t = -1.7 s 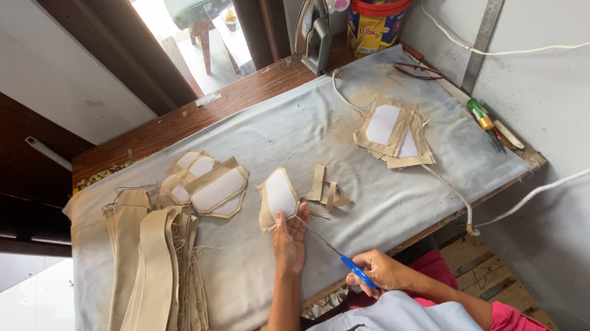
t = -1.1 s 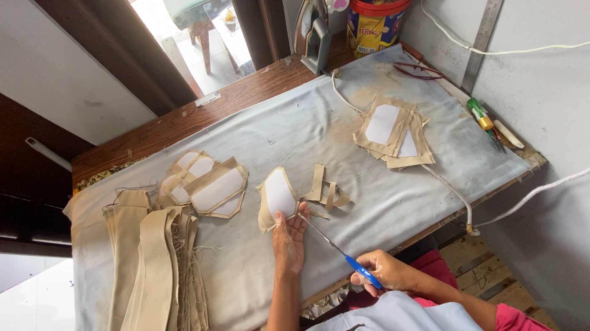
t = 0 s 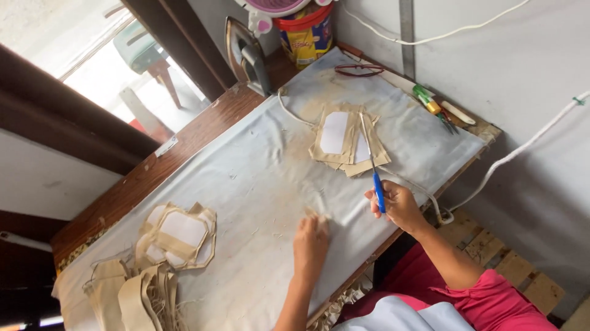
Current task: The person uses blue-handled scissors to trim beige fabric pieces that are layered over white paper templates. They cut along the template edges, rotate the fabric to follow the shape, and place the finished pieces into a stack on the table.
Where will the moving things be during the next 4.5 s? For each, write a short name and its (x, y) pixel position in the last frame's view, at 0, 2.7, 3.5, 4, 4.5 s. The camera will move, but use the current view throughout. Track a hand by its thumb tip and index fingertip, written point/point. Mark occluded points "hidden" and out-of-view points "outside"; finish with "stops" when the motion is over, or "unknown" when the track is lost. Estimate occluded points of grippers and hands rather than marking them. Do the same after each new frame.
blue-handled scissors: (375, 175) (384, 178) (378, 179) (374, 179) (334, 264)
beige fabric piece with white template: (335, 132) (335, 132) (292, 191) (264, 228) (252, 232)
left hand: (324, 223)/(318, 216) outside/(401, 329) (276, 218)/(272, 223) (260, 235)/(262, 228) (268, 230)/(275, 227)
right hand: (371, 194)/(375, 204) (371, 196)/(375, 198) (368, 200)/(370, 200) (366, 204)/(368, 203) (341, 276)/(345, 289)

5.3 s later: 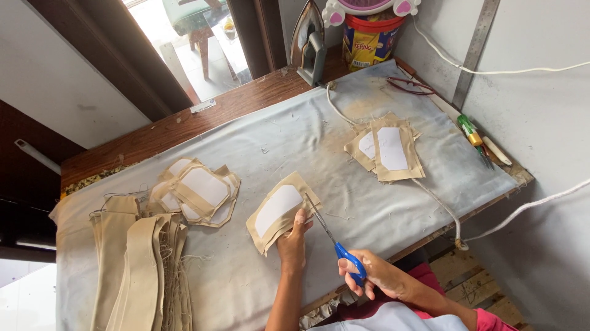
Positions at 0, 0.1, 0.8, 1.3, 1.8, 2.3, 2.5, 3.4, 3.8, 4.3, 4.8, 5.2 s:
blue-handled scissors: (337, 246) (337, 246) (338, 249) (337, 240) (339, 242) (338, 237) (339, 239) (342, 246) (341, 244) (345, 247) (350, 248) (343, 260)
left hand: (302, 212)/(301, 204) (302, 212)/(301, 204) (302, 212)/(301, 206) (310, 215)/(308, 206) (310, 215)/(309, 206) (315, 217)/(312, 209) (314, 217)/(312, 209) (296, 228)/(294, 229) (299, 230)/(296, 216) (299, 231)/(297, 223) (291, 227)/(292, 212) (282, 219)/(280, 208)
right hand: (340, 264)/(342, 275) (339, 264)/(342, 274) (342, 271)/(346, 278) (337, 258)/(341, 269) (340, 261)/(338, 269) (338, 255)/(340, 265) (339, 259)/(336, 266) (345, 264)/(347, 278) (344, 261)/(346, 274) (346, 268)/(348, 277) (353, 267)/(356, 278) (347, 278)/(353, 288)

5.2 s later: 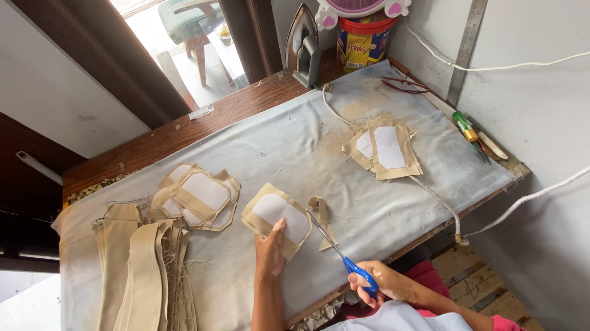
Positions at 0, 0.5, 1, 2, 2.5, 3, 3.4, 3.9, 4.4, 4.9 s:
blue-handled scissors: (345, 259) (343, 260) (343, 260) (343, 259) (344, 259) (339, 253) (339, 254) (335, 247) (338, 248) (346, 259)
beige fabric piece with white template: (279, 218) (283, 221) (285, 222) (289, 224) (288, 224) (295, 226) (291, 225) (296, 229) (292, 225) (289, 234)
left hand: (282, 221)/(280, 210) (286, 225)/(286, 215) (288, 227)/(288, 216) (293, 229)/(294, 221) (292, 228)/(293, 221) (298, 231)/(300, 222) (296, 231)/(298, 222) (300, 235)/(301, 223) (292, 227)/(295, 220) (288, 233)/(289, 222)
right hand: (349, 277)/(355, 287) (346, 278)/(353, 287) (346, 279)/(354, 287) (345, 278)/(356, 286) (345, 281)/(355, 287) (340, 273)/(347, 281) (340, 275)/(350, 283) (337, 267)/(343, 275) (338, 271)/(345, 279) (351, 279)/(360, 288)

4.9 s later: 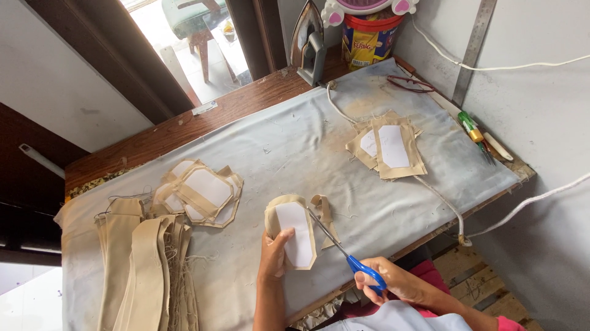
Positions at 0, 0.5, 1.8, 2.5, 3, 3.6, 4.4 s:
beige fabric piece with white template: (292, 232) (299, 239) (303, 254) (302, 255) (298, 257) (299, 259) (285, 250)
left hand: (292, 231)/(292, 220) (297, 238)/(300, 226) (306, 231)/(304, 240) (303, 231)/(305, 237) (302, 234)/(305, 238) (304, 236)/(292, 244) (289, 226)/(295, 222)
right hand: (354, 278)/(363, 287) (357, 270)/(357, 280) (363, 280)/(376, 281) (360, 281)/(373, 282) (363, 285)/(372, 286) (355, 282)/(364, 284) (357, 275)/(364, 278)

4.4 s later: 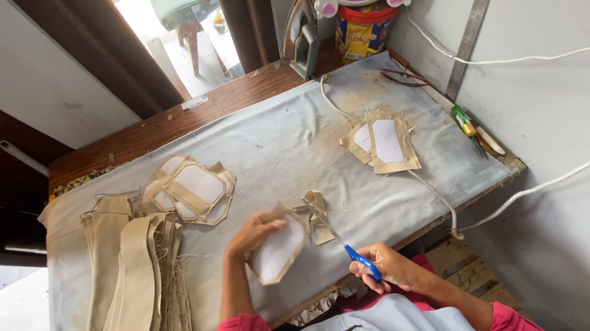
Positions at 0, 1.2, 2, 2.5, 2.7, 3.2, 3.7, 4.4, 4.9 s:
blue-handled scissors: (348, 247) (350, 229) (342, 271) (338, 269) (339, 269) (338, 268) (337, 269) (329, 268) (329, 268)
beige fabric piece with white template: (278, 246) (276, 233) (284, 196) (284, 196) (283, 196) (284, 196) (283, 196) (271, 203) (272, 202)
left hand: (283, 222)/(289, 218) (256, 249)/(251, 254) (287, 216)/(281, 205) (286, 216)/(279, 212) (287, 215)/(280, 210) (288, 215)/(280, 211) (286, 215)/(280, 210) (269, 222)/(263, 215) (269, 222)/(263, 216)
right hand: (351, 271)/(359, 274) (353, 248)/(359, 258) (346, 292)/(356, 296) (341, 292)/(352, 294) (341, 292)/(352, 294) (340, 292)/(353, 294) (342, 294)/(352, 295) (334, 288)/(346, 293) (332, 288)/(344, 293)

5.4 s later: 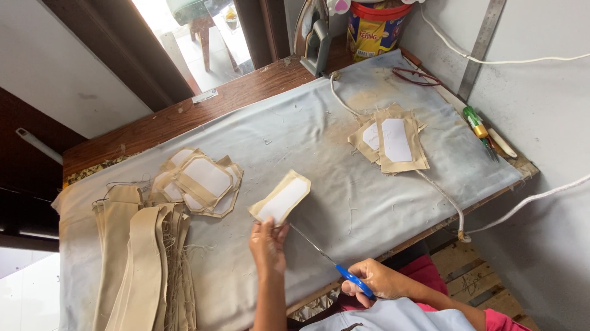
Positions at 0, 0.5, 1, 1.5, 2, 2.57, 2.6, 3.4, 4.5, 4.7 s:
blue-handled scissors: (337, 267) (339, 263) (346, 257) (345, 259) (351, 262) (350, 261) (350, 261) (353, 262) (351, 260) (356, 257)
beige fabric piece with white template: (281, 199) (276, 206) (278, 205) (277, 204) (277, 208) (276, 209) (276, 209) (278, 207) (276, 206) (225, 187)
left hand: (268, 219)/(265, 216) (280, 215)/(275, 208) (281, 215)/(285, 210) (284, 213)/(287, 209) (286, 219)/(285, 212) (285, 219)/(284, 215) (285, 219)/(284, 216) (285, 219)/(283, 214) (282, 216)/(280, 211) (241, 195)/(238, 188)
right hand: (343, 289)/(352, 293) (342, 279)/(353, 293) (348, 278)/(361, 286) (349, 280)/(358, 284) (355, 280)/(364, 292) (355, 281)/(361, 288) (354, 281)/(361, 288) (359, 282)/(367, 289) (354, 280)/(363, 287) (358, 278)/(369, 285)

